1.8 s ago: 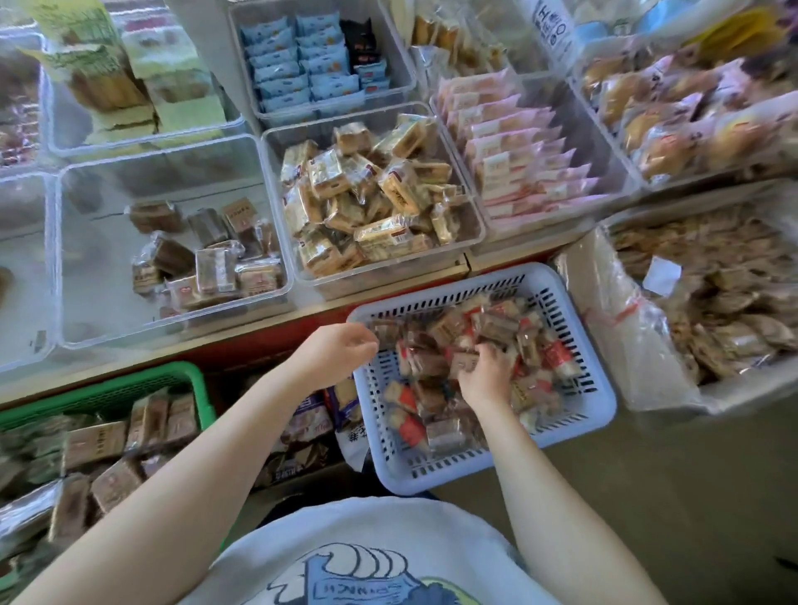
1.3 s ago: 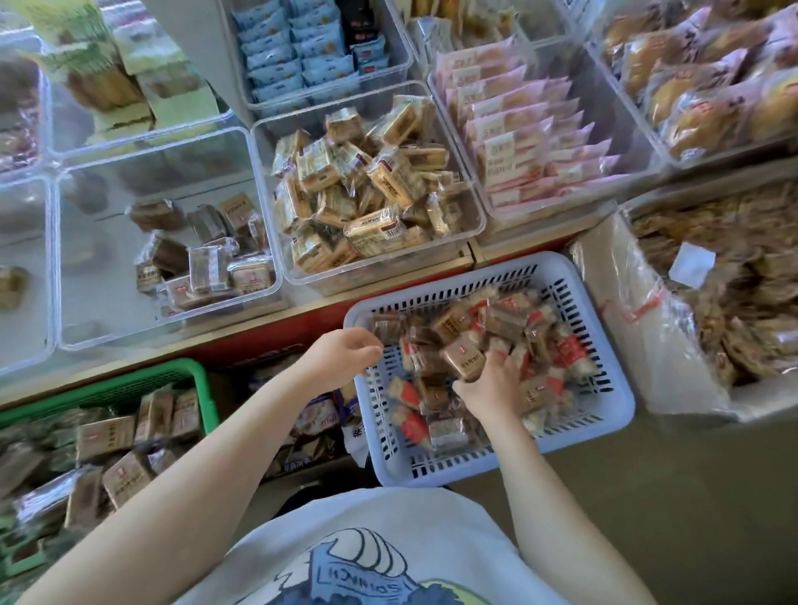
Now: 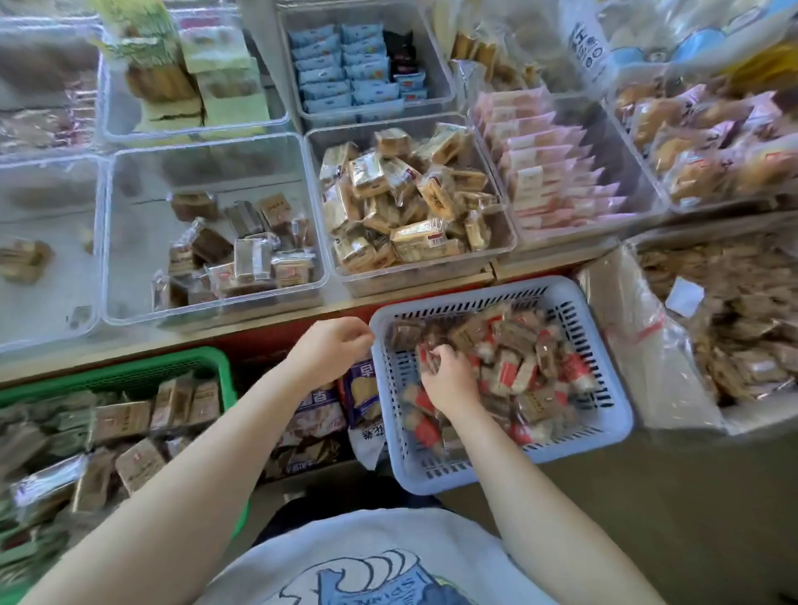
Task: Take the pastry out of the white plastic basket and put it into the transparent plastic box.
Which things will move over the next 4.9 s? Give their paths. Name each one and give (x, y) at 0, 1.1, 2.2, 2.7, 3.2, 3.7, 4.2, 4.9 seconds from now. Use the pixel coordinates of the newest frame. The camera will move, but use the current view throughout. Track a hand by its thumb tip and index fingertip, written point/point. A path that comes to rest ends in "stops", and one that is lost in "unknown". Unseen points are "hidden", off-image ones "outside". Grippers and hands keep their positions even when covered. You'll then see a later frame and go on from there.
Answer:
wrapped brown pastry: (434, 359) (444, 367) (220, 245) (224, 233) stops
wrapped brown pastry: (440, 340) (440, 340) (440, 340) (440, 340) (433, 339) (359, 304) (273, 225) (284, 206)
left hand: (368, 335)/(375, 336) (380, 365)/(388, 368) (208, 264)/(209, 260) (354, 326)/(358, 329) (358, 358)/(363, 362) (344, 308)/(361, 312) (273, 237)/(257, 200) (361, 340)/(369, 342)
right hand: (428, 369)/(433, 356) (434, 375)/(454, 356) (327, 276)/(318, 284) (446, 346)/(446, 340) (429, 352)/(439, 338) (363, 296)/(353, 306) (314, 263)/(307, 242) (416, 333)/(423, 314)

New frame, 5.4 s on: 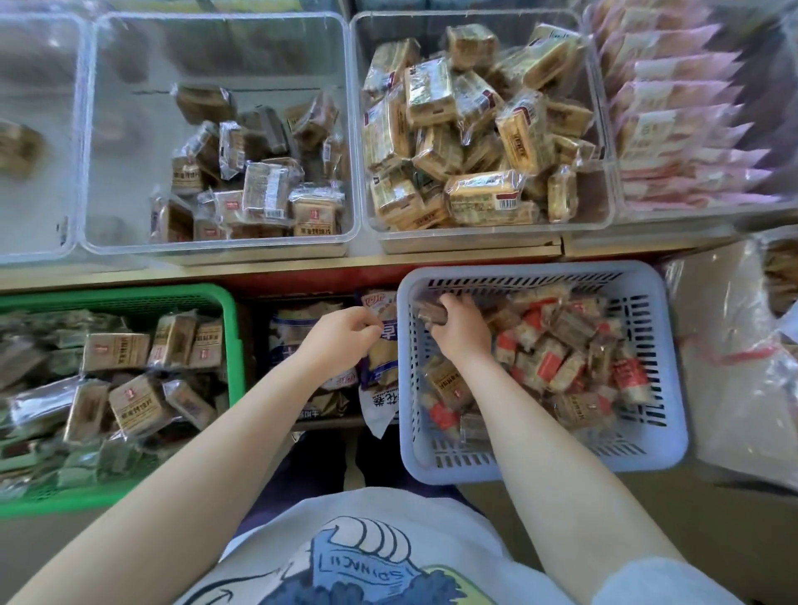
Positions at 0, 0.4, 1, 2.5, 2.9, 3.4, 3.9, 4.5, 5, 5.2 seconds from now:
wrapped brown pastry: (431, 312) (407, 286) (281, 119) (305, 164) stops
wrapped brown pastry: (446, 382) (446, 382) (446, 382) (286, 216) (263, 183) (261, 194) stops
wrapped brown pastry: hidden hidden hidden hidden hidden hidden (492, 392) (257, 190) (186, 219) (186, 219)
left hand: (375, 324)/(381, 323) (416, 316)/(403, 255) (310, 242)/(304, 243) (274, 221)/(266, 231) (296, 228)/(284, 192) (406, 362)/(404, 359) (446, 367)/(447, 367) (266, 209)/(246, 179) (230, 234)/(234, 227) (352, 316)/(359, 316)
right hand: (432, 321)/(438, 310) (431, 261)/(433, 252) (284, 137)/(305, 110) (337, 222)/(352, 187) (332, 268)/(330, 215) (482, 375)/(497, 353) (482, 395)/(502, 380) (344, 234)/(354, 204) (348, 265)/(346, 221) (452, 334)/(452, 330)

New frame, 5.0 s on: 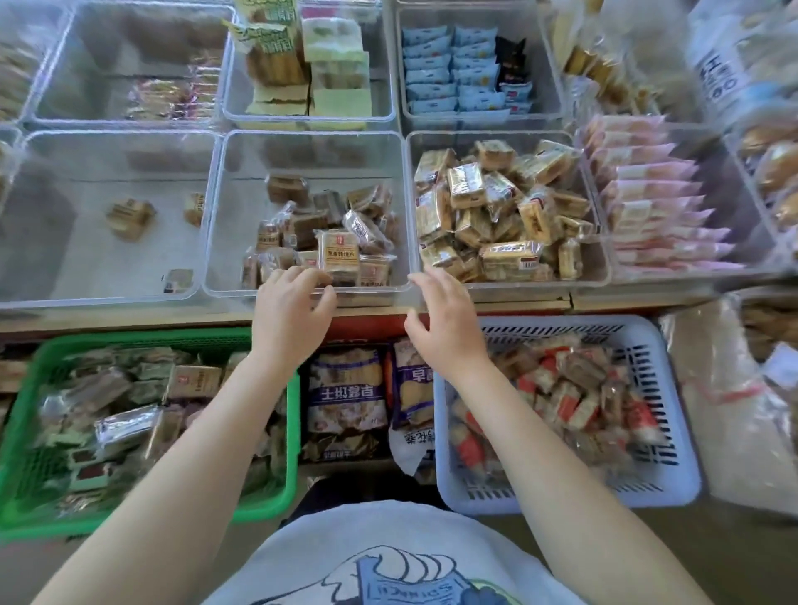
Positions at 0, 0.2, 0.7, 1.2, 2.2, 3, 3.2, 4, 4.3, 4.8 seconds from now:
wrapped brown pastry: (508, 466) (508, 466) (503, 469) (417, 329) (283, 242) stops
wrapped brown pastry: hidden hidden hidden hidden (514, 455) (447, 341) (341, 263) (299, 216) stops
wrapped brown pastry: (608, 454) (608, 454) (608, 454) (608, 454) (608, 454) (608, 454) (608, 454) (608, 454) (598, 452) (545, 373)
left hand: (329, 284)/(328, 279) (412, 351)/(415, 352) (425, 405)/(427, 407) (399, 326)/(401, 323) (472, 392)/(476, 401) (455, 350)/(457, 344) (343, 286)/(334, 241) (497, 382)/(495, 388) (532, 411)/(527, 414) (550, 407)/(540, 337)
right hand: (413, 310)/(411, 278) (489, 372)/(487, 370) (494, 459)/(503, 447) (455, 305)/(424, 322) (532, 480)/(532, 441) (470, 360)/(481, 315) (418, 323)/(424, 272) (535, 422)/(555, 396) (578, 467)/(620, 445) (560, 365)/(531, 359)

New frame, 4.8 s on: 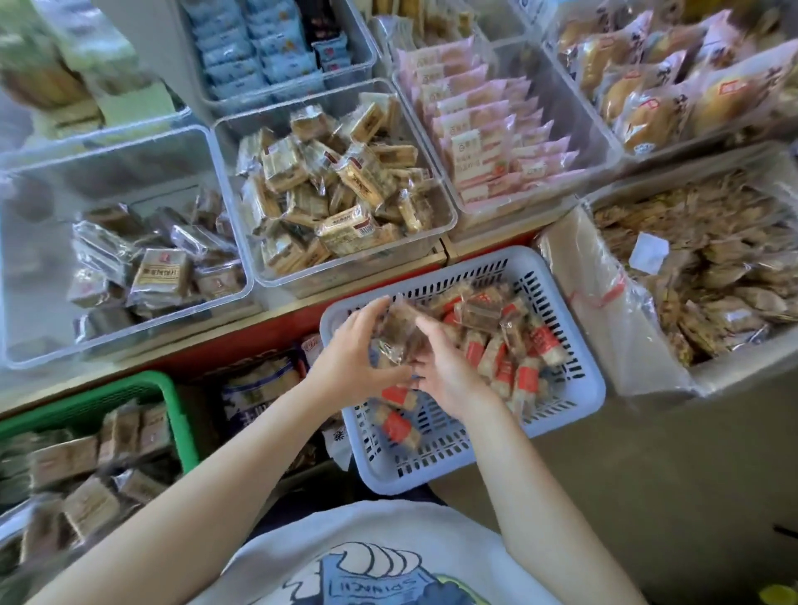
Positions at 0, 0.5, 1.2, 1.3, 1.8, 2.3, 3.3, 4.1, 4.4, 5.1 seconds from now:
wrapped brown pastry: (399, 332) (147, 255) (163, 272) stops
wrapped brown pastry: (479, 314) (479, 314) (470, 302) (481, 303) (409, 335) (151, 290) (105, 302) stops
wrapped brown pastry: (413, 328) (413, 328) (413, 328) (413, 328) (413, 328) (413, 328) (404, 327) (189, 300) (79, 256) (100, 242)
left hand: (411, 364)/(388, 296) (173, 279)/(109, 225) (319, 327)/(323, 329) (333, 332)/(341, 335) (359, 322)/(362, 319) (175, 289)/(148, 275) (299, 356)/(304, 354) (191, 301)/(177, 295) (89, 283)/(59, 237) (349, 305)/(357, 305)
right hand: (412, 319)/(389, 321) (245, 322)/(236, 282) (427, 329)/(444, 293) (452, 329)/(471, 288) (417, 313)/(406, 324) (262, 290)/(261, 268) (414, 336)/(405, 307) (236, 270)/(235, 255) (204, 315)/(192, 276) (410, 319)/(411, 307)

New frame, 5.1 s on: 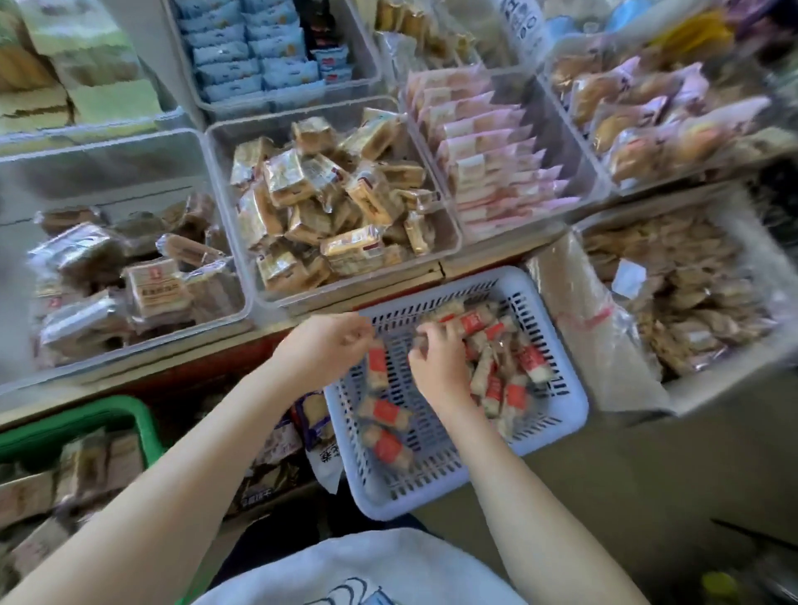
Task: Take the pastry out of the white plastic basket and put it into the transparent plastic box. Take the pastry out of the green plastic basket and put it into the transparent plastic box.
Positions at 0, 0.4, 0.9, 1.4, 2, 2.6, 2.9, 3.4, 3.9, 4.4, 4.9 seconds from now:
wrapped brown pastry: (505, 359) (506, 354) (420, 348) (190, 303) (176, 283) stops
wrapped brown pastry: (57, 548) (57, 548) (57, 548) (57, 548) (57, 548) (57, 548) (45, 552) outside outside (6, 333) (31, 273)
left hand: (368, 331)/(373, 329) (407, 362)/(407, 362) (425, 328)/(422, 327) (84, 366)/(103, 349) outside outside outside outside outside outside outside
right hand: (419, 342)/(418, 330) (491, 355)/(515, 350) (440, 328)/(414, 347) (151, 338)/(192, 315) outside outside (1, 586)/(21, 560) outside outside outside/(13, 356) (17, 457)/(26, 468)

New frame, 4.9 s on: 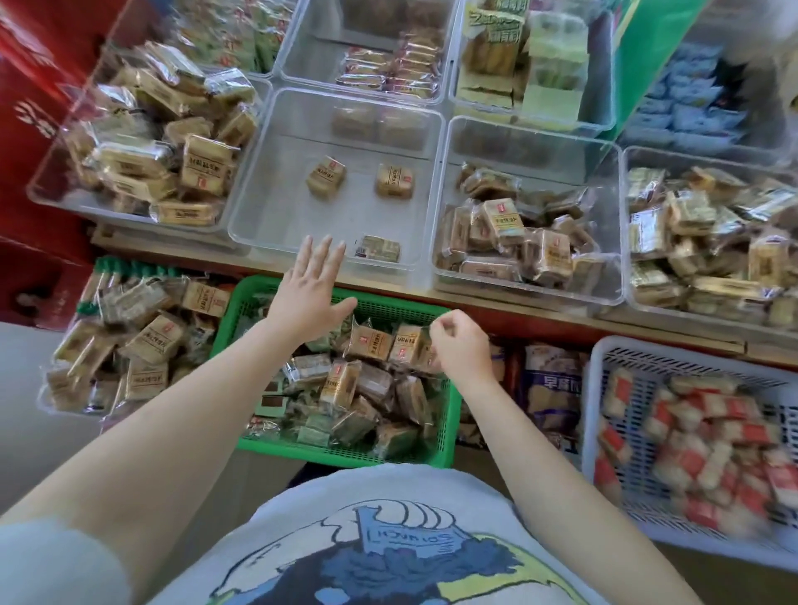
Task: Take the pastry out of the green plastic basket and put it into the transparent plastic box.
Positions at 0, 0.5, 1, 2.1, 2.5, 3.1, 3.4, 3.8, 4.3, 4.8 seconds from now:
wrapped brown pastry: (407, 346) (407, 365) (475, 217) (455, 230) hidden hidden hidden hidden hidden hidden
wrapped brown pastry: hidden (402, 333) (402, 333) (405, 343) (445, 227) (451, 223) (453, 223) (459, 192) (433, 190) (433, 190)
wrapped brown pastry: (370, 342) (370, 342) (370, 342) (370, 342) (370, 342) (370, 342) (370, 342) (370, 342) (367, 342) (432, 268)
right hand: (438, 322)/(435, 331) (406, 360)/(402, 359) (475, 218)/(498, 218) (409, 338)/(431, 331) (451, 235)/(466, 227) (445, 241)/(454, 237) (443, 242)/(470, 202) (462, 202)/(492, 184) (372, 358)/(377, 321) (438, 272)/(453, 265)

